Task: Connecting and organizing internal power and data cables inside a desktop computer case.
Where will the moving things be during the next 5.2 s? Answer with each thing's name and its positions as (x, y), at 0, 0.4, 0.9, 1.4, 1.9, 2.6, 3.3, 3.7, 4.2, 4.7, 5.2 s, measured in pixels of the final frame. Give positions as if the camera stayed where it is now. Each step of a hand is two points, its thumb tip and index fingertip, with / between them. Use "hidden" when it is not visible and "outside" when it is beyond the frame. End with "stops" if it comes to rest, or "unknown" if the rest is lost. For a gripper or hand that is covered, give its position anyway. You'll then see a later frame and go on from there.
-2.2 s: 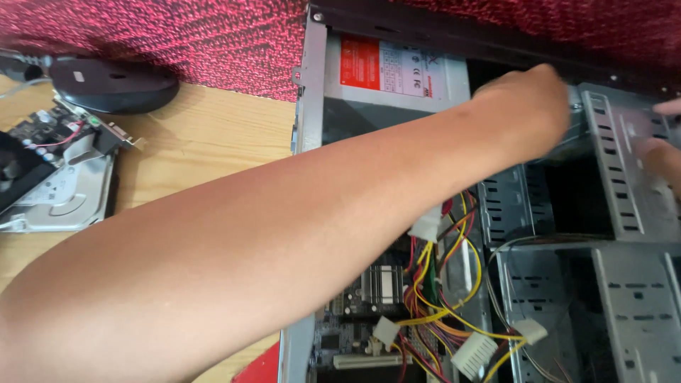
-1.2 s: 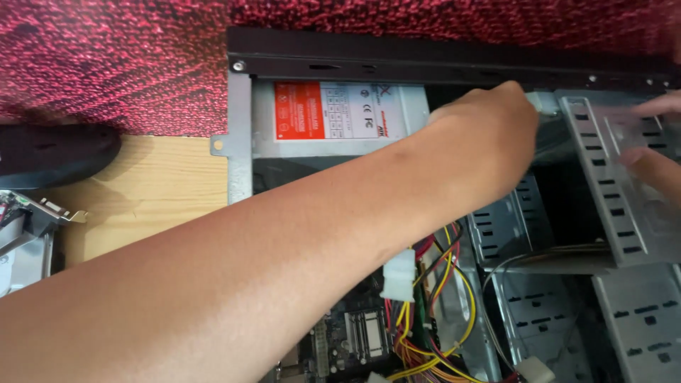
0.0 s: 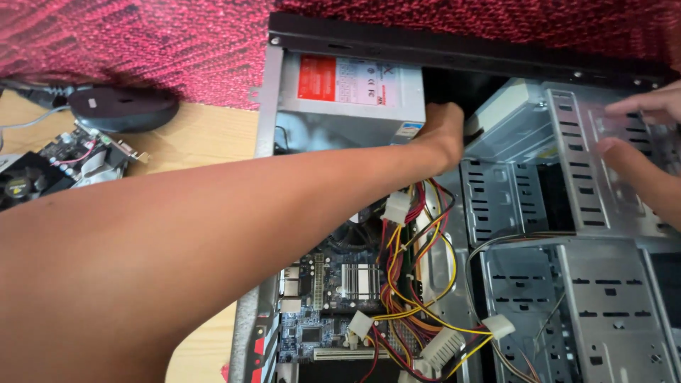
gray optical drive: (511, 122) (511, 122) (511, 122) (511, 122) (530, 118) (528, 116) (524, 114) (526, 115) (521, 116) (521, 119) (529, 118)
left hand: (446, 126)/(454, 131) (454, 121)/(456, 125) (459, 136)/(463, 135) (449, 127)/(457, 138) (440, 159)/(460, 152) (466, 129)/(469, 135) (460, 139)/(458, 144) (466, 139)/(468, 145) (437, 149)/(445, 155) (430, 151)/(429, 153) (474, 152)/(454, 148)

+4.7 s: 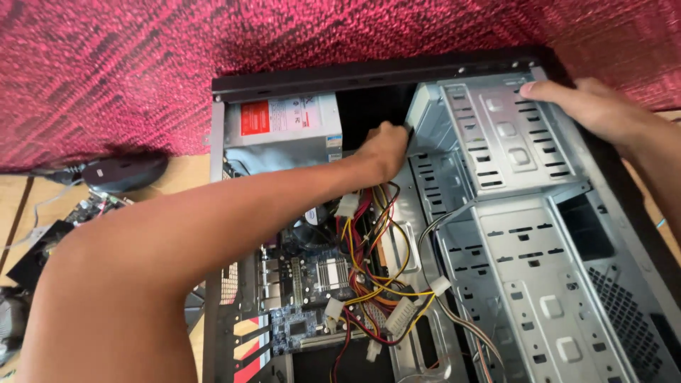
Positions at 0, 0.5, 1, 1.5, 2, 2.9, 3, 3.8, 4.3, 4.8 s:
Molex-to-SATA power adapter cable: (375, 221) (375, 221) (375, 221) (375, 221) (375, 221) hidden hidden (392, 218) (348, 253) (400, 69)
left hand: (383, 159)/(384, 161) (412, 153)/(398, 153) (440, 134)/(404, 144) (433, 138)/(400, 138) (433, 138)/(398, 139) (411, 226)/(400, 196) (389, 274)/(397, 241) (360, 219)/(379, 207) (325, 222)/(340, 212) (388, 113)/(379, 106)
right hand: (519, 88)/(525, 117) (522, 90)/(532, 113) (523, 89)/(529, 116) (525, 94)/(539, 124) (527, 92)/(535, 121) (539, 88)/(556, 80) (539, 79)/(578, 52) (426, 235)/(418, 211) (416, 218)/(385, 198) (420, 151)/(401, 101)

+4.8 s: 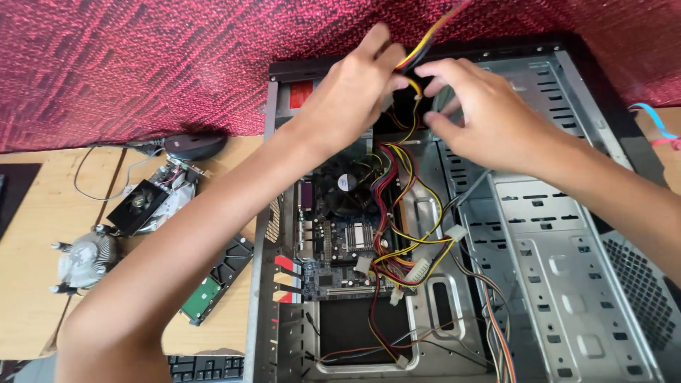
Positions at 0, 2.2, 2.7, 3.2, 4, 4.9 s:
power cable with white Molex plugs: (455, 233) (455, 233) (451, 230) (436, 222) (444, 157) (489, 79)
Molex-to-SATA power adapter cable: (420, 48) (469, 150) stops
left hand: (405, 81)/(396, 73) (396, 114)/(427, 108) (410, 297)/(421, 285) (369, 273)/(396, 279) (451, 180)/(474, 158) unknown

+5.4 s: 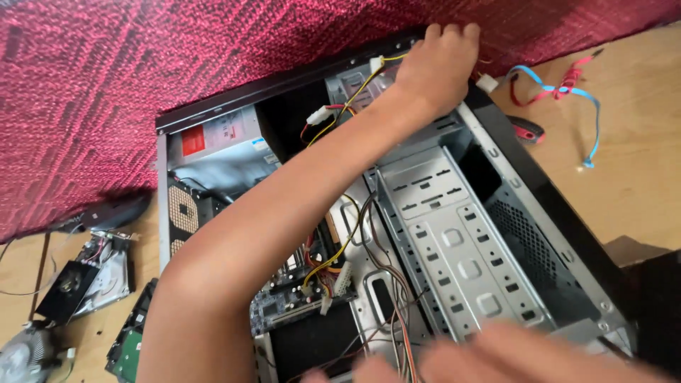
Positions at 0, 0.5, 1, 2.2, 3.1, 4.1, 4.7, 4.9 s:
red coiled SATA data cable: (564, 85) (564, 85) (553, 87) (604, 43) (592, 69) (563, 16) (336, 153) (351, 210)
blue SATA data cable: (575, 91) (575, 91) (575, 91) (583, 94) (581, 112) (565, 118) stops
Molex-to-SATA power adapter cable: (338, 109) (364, 115) (389, 122) (388, 121) (357, 116) stops
left hand: (448, 68)/(466, 45) (419, 81)/(439, 61) (379, 130)/(384, 118) (373, 143)/(384, 128) (523, 91)/(537, 93) (435, 75)/(445, 65) (269, 208)/(287, 200) (286, 261)/(295, 258)
right hand: (395, 292)/(396, 290) (580, 71)/(567, 62) (556, 99)/(553, 92) (627, 25)/(628, 20) (583, 56)/(583, 39) outside (323, 189)/(303, 169) (351, 246)/(347, 234)

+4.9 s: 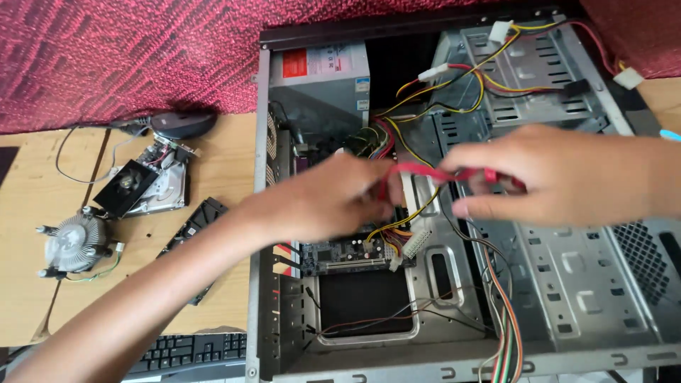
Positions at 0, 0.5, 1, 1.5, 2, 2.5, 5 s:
red coiled SATA data cable: (468, 174) (504, 139) (465, 70) (425, 155) (438, 164) (438, 152) (450, 127)
left hand: (388, 209)/(395, 208) (415, 208)/(416, 215) (419, 123)/(386, 96) (415, 134)/(411, 101) (426, 116)/(429, 93) (384, 237)/(394, 225) (438, 176)/(415, 177)
right hand: (461, 211)/(450, 199) (484, 167)/(468, 139) (409, 127)/(400, 102) (430, 97)/(407, 94) (435, 93)/(409, 98) (406, 107)/(399, 111) (426, 65)/(420, 72)

